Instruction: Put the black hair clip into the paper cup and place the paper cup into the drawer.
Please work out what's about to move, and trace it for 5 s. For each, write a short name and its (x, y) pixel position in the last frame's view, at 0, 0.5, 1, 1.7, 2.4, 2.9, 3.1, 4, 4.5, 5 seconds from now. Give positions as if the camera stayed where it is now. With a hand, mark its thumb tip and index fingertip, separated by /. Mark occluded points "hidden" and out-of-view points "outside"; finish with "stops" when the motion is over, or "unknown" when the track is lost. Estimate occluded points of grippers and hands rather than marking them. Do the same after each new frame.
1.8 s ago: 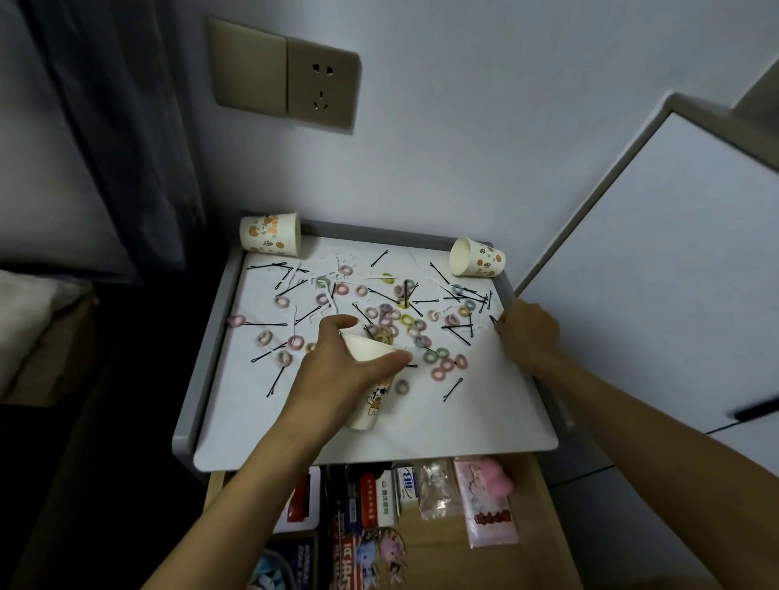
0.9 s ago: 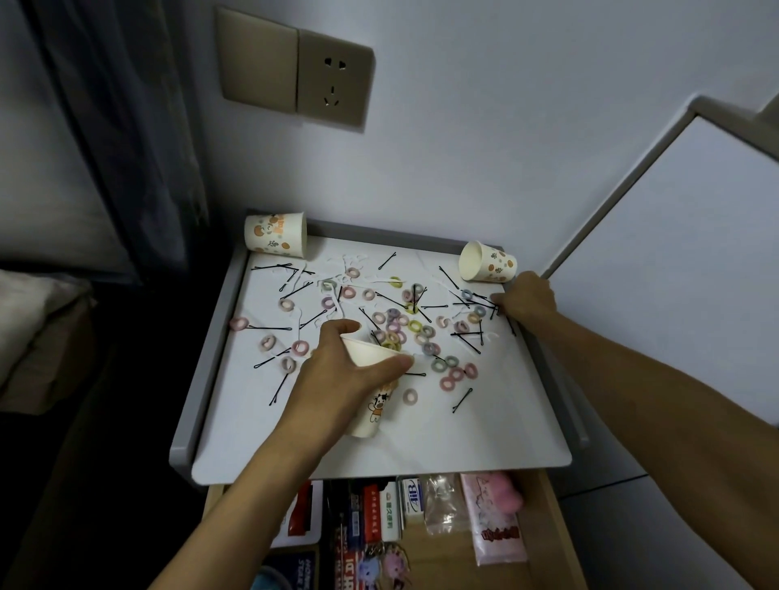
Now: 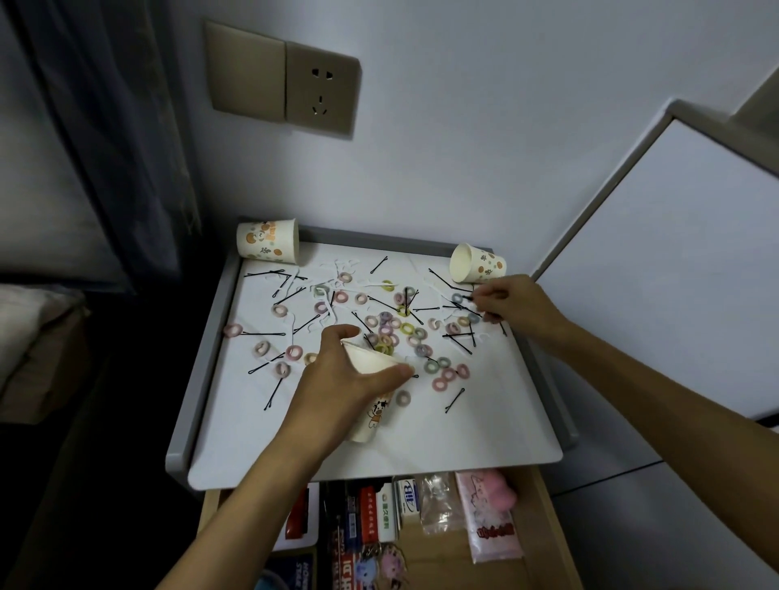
white printed paper cup: (370, 387) (378, 364) (369, 357) (361, 356) (361, 353) (374, 355) (375, 360) (370, 355) (366, 351) (375, 362)
paper cup with orange spots: (477, 265) (477, 265) (477, 265) (466, 247) (461, 260) (481, 286) (481, 286) (453, 257) (430, 261) (430, 261)
black hair clip: (471, 296) (423, 310) hidden hidden hidden hidden hidden hidden hidden hidden
black hair clip: (439, 277) (439, 277) (439, 277) (439, 277) (441, 277) (391, 334) hidden hidden hidden hidden
left hand: (411, 368)/(363, 324) (414, 389)/(369, 313) (405, 380)/(357, 308) (399, 373)/(349, 308) (397, 367)/(349, 305) (408, 380)/(365, 311) (416, 390)/(371, 313) (405, 376)/(360, 305) (401, 374)/(357, 304) (416, 390)/(368, 309)
right hand: (473, 301)/(467, 303) (434, 311)/(429, 307) (469, 288)/(477, 286) (453, 275)/(450, 282) (459, 281)/(454, 282) (404, 333)/(395, 329) (388, 362)/(375, 356) (457, 281)/(465, 246) (430, 285)/(432, 270) (479, 318)/(479, 322)

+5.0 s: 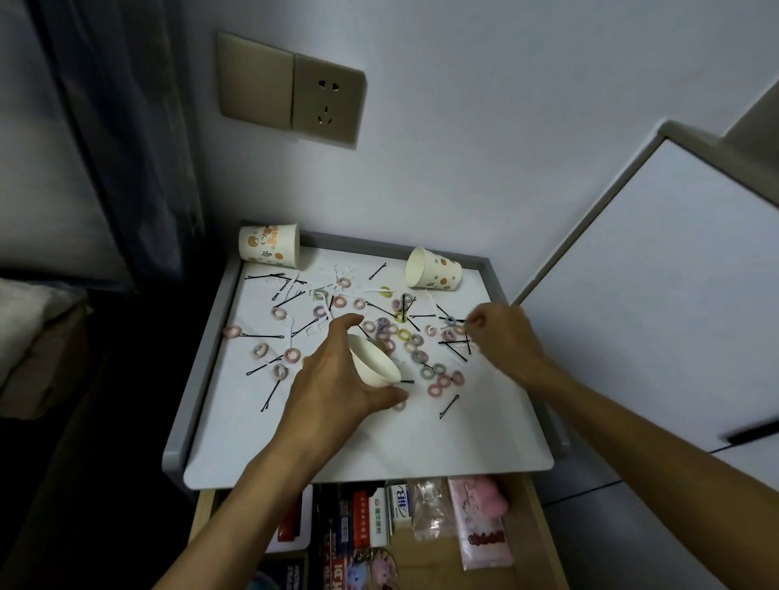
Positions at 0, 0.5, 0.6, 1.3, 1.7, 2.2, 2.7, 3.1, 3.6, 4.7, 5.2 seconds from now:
black hair clip: (489, 326) (487, 323) (481, 313) (454, 320) (465, 319) (382, 360) hidden hidden hidden hidden hidden
bunch of black hair clips: hidden hidden hidden hidden hidden hidden (452, 324) (441, 311) (465, 308) (478, 321) (476, 347)
left hand: (412, 395)/(367, 314) (408, 391)/(364, 312) (407, 388)/(362, 311) (405, 384)/(362, 310) (407, 383)/(362, 311) (408, 389)/(368, 310) (401, 390)/(361, 300) (397, 391)/(356, 304) (403, 389)/(361, 301) (408, 386)/(368, 305) (409, 389)/(369, 307)
right hand: (475, 326)/(475, 330) (509, 327)/(499, 324) (498, 319)/(488, 319) (460, 320)/(459, 322) (488, 314)/(477, 316) (390, 358)/(378, 356) (456, 305)/(461, 312) (452, 309)/(449, 313) (472, 315)/(469, 309) (484, 323)/(484, 324) (482, 361)/(474, 353)

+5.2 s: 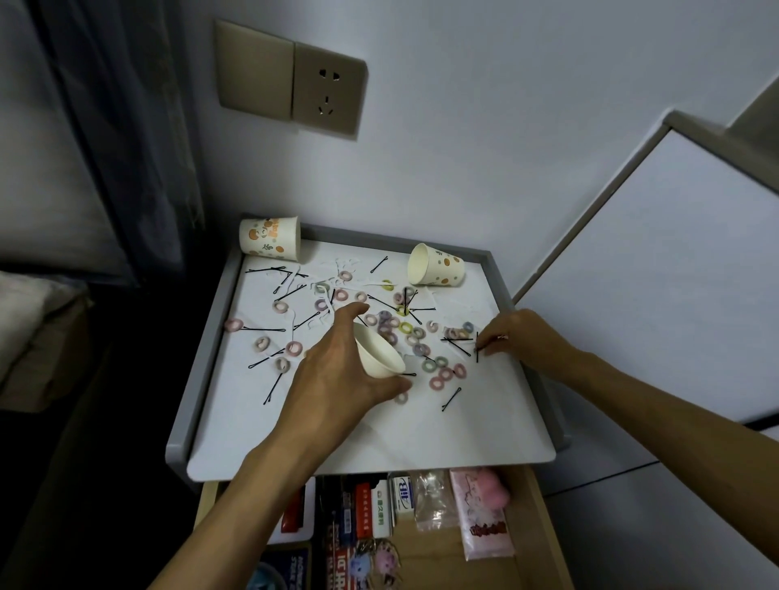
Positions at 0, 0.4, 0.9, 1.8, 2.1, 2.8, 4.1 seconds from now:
bunch of black hair clips: (478, 341) (472, 351) (402, 341) hidden hidden hidden hidden
black hair clip: (455, 339) (455, 339) (453, 340) (448, 340) (449, 337) (445, 363) (454, 396)
right hand: (484, 354)/(477, 347) (480, 357)/(476, 351) (410, 339)/(402, 334) (453, 338)/(453, 334) (460, 338)/(446, 325) (459, 369)/(446, 360) (473, 357)/(474, 343)

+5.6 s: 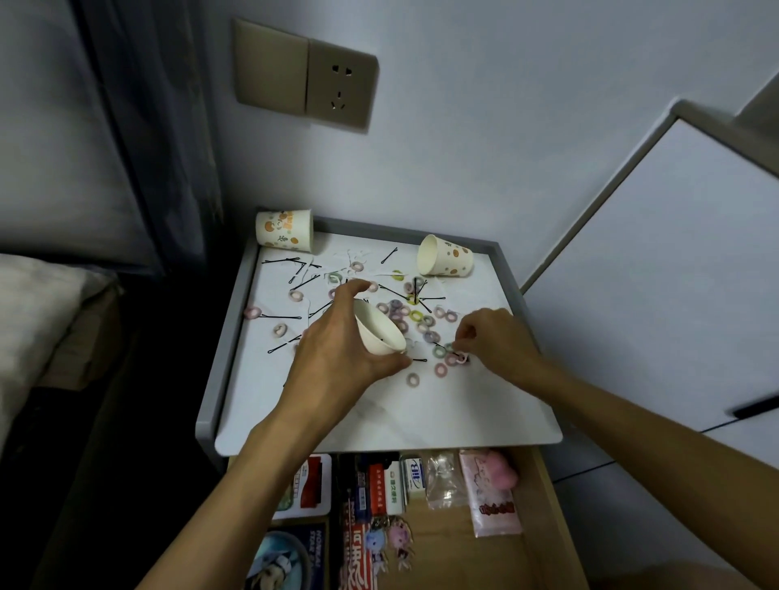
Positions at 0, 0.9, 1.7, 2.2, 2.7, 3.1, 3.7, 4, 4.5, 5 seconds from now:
white printed paper cup: (379, 333) (373, 331) (354, 322) (357, 322) (353, 320) (362, 324) (370, 327) (364, 324) stops
black hair clip: (419, 360) (419, 360) (405, 356) (407, 353) (423, 293) (427, 290) (376, 299) hidden hidden hidden
left hand: (414, 360)/(373, 282) (408, 358)/(366, 281) (393, 345)/(345, 268) (395, 346)/(348, 271) (394, 342)/(344, 268) (399, 346)/(353, 274) (406, 349)/(361, 272) (402, 346)/(354, 271) stops
right hand: (451, 343)/(456, 343) (451, 350)/(449, 335) (410, 361)/(410, 348) (429, 352)/(424, 349) (435, 297)/(431, 296) (438, 289)/(438, 292) (379, 308)/(374, 302) (436, 286)/(423, 278) (425, 285)/(421, 283) (430, 288)/(428, 289)

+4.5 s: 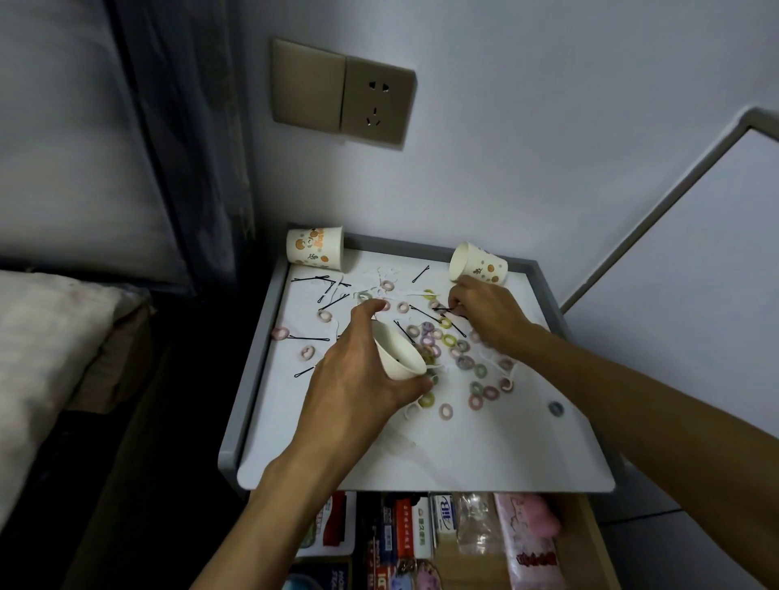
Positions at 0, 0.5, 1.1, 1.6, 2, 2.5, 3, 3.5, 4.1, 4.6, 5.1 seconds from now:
white printed paper cup: (398, 355) (398, 355) (400, 356) (393, 353) (384, 353) (361, 335) (359, 335) (361, 336) (363, 336) (352, 331) (348, 332)
bunch of black hair clips: (444, 309) (448, 307) (443, 323) (440, 295) (380, 341) hidden hidden hidden hidden hidden hidden
black hair clip: (420, 274) (420, 274) (420, 274) (420, 274) (420, 274) (420, 274) (414, 279) (404, 268) (407, 311) (391, 322) (391, 330)
left hand: (436, 382)/(388, 298) (438, 382)/(388, 298) (438, 383)/(390, 302) (433, 382)/(384, 298) (427, 374)/(374, 295) (403, 355)/(348, 282) (399, 354)/(343, 281) (402, 356)/(345, 281) (404, 357)/(348, 283) (395, 351)/(335, 277) (393, 350)/(329, 276)
right hand: (460, 308)/(455, 306) (465, 311)/(463, 312) (459, 323)/(458, 320) (462, 290)/(453, 295) (391, 339)/(382, 336) (424, 276)/(417, 267) (414, 277)/(416, 276) (427, 265)/(419, 268) (428, 311)/(430, 320) (407, 328)/(404, 325) (403, 333)/(413, 330)

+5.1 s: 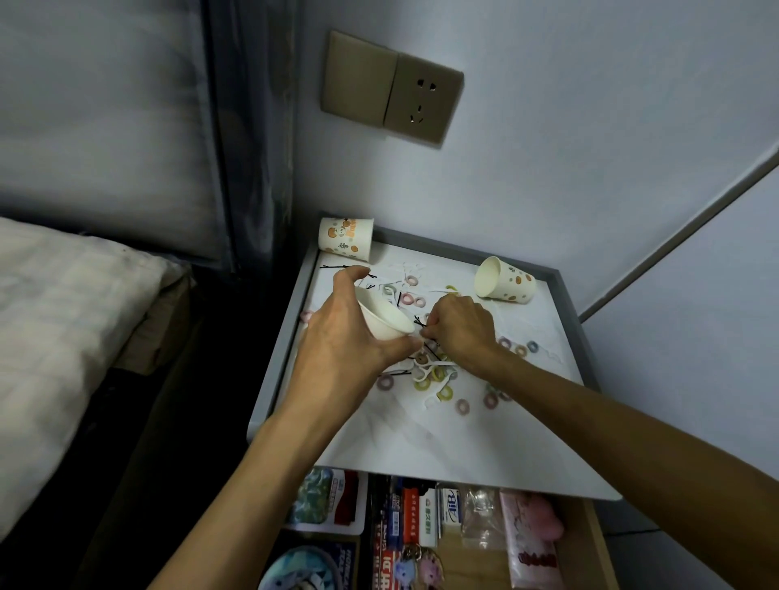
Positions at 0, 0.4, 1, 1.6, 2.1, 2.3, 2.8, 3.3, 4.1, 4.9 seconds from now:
white printed paper cup: (383, 319) (376, 317) (377, 316) (362, 307) (362, 307) (361, 306) (353, 303) (346, 300) stops
black hair clip: (420, 322) (416, 312) (394, 296) hidden hidden hidden hidden hidden hidden hidden
bunch of black hair clips: hidden (428, 350) (428, 350) (422, 347) (429, 337) (441, 321) (392, 354) (376, 367) (380, 265) hidden
black hair clip: (397, 373) (397, 373) (397, 373) (397, 373) (397, 373) (397, 373) (397, 373) (397, 373) (397, 373) (385, 388)
left hand: (426, 339)/(369, 263) (420, 339)/(364, 261) (419, 339)/(365, 257) (403, 330)/(349, 250) (404, 329)/(349, 253) (402, 327)/(347, 251) (395, 321)/(339, 245) (393, 315)/(332, 240) stops
right hand: (424, 327)/(434, 326) (433, 312)/(432, 314) (404, 292)/(401, 289) (426, 348)/(436, 354) (438, 337)/(438, 342) (444, 327)/(443, 325) (405, 344)/(402, 346) (381, 362)/(384, 363) (389, 262)/(377, 259) (399, 381)/(399, 379)

